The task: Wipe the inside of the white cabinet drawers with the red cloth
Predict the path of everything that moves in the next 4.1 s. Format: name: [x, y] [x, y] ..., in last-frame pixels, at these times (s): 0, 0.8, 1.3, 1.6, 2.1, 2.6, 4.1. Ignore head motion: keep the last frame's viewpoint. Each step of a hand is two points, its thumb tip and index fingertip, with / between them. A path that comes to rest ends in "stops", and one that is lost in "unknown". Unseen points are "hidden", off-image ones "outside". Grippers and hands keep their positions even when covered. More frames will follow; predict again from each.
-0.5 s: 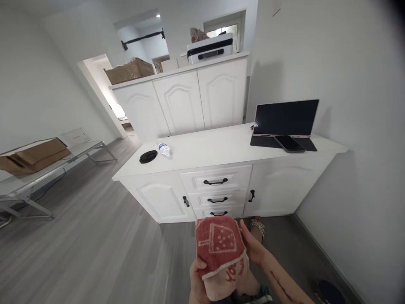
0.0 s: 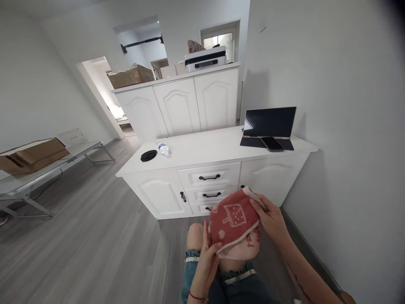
red patterned cloth: [235, 223] [280, 206] [279, 195] [259, 184] [240, 179] [235, 177] [232, 210]
left hand: [220, 243]/[209, 220] [238, 220]/[241, 218] [231, 195]/[231, 195] [213, 172]/[216, 172] [199, 161]/[202, 165] [200, 173]/[200, 173] [227, 203]/[225, 201]
right hand: [249, 200]/[246, 196] [279, 177]/[271, 177] [299, 172]/[288, 172] unknown

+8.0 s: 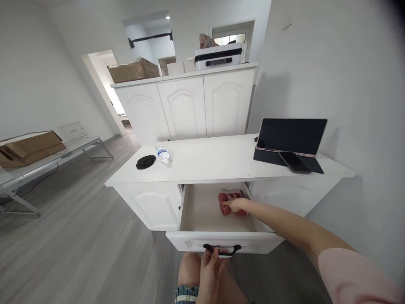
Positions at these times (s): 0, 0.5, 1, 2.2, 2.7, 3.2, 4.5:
red patterned cloth: [231, 203] [213, 215] [220, 198] [200, 211] [206, 213] [256, 218] [233, 216]
white drawer with black handle: [220, 225] [220, 228] [220, 224] [224, 212] [226, 210] [218, 211] [214, 209]
left hand: [218, 249]/[213, 250] [218, 249]/[216, 251] [216, 237]/[216, 239] [206, 229]/[208, 226] [207, 231]/[208, 230] [212, 233]/[210, 230] [211, 230]/[210, 230]
right hand: [231, 213]/[224, 207] [212, 229]/[203, 223] [222, 190]/[216, 181] [199, 224]/[195, 223] [206, 228]/[198, 225] [252, 228]/[245, 221] [232, 223]/[226, 218]

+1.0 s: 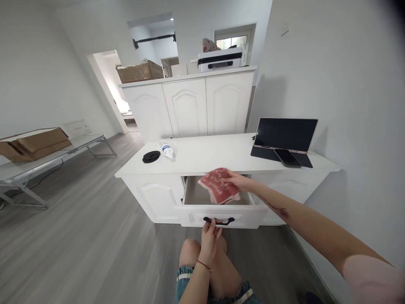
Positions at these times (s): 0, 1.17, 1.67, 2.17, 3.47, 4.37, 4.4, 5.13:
red patterned cloth: [219, 186] [201, 199] [206, 200] [251, 205] [230, 202] [282, 226] [280, 227] [288, 247]
white drawer with black handle: [219, 209] [223, 200] [224, 199] [217, 200] [214, 198] [216, 195] [216, 194] [215, 184]
left hand: [215, 219]/[215, 222] [206, 215]/[208, 212] [207, 216]/[208, 215] [212, 218]/[210, 215] [211, 216]/[210, 215] [216, 202]/[214, 204] [216, 202]/[214, 203] [214, 185]/[211, 187]
right hand: [221, 178]/[216, 172] [200, 210]/[196, 209] [207, 213]/[200, 211] [247, 214]/[241, 208] [229, 208]/[224, 203] [284, 225]/[279, 216] [285, 226]/[280, 217] [295, 245]/[293, 241]

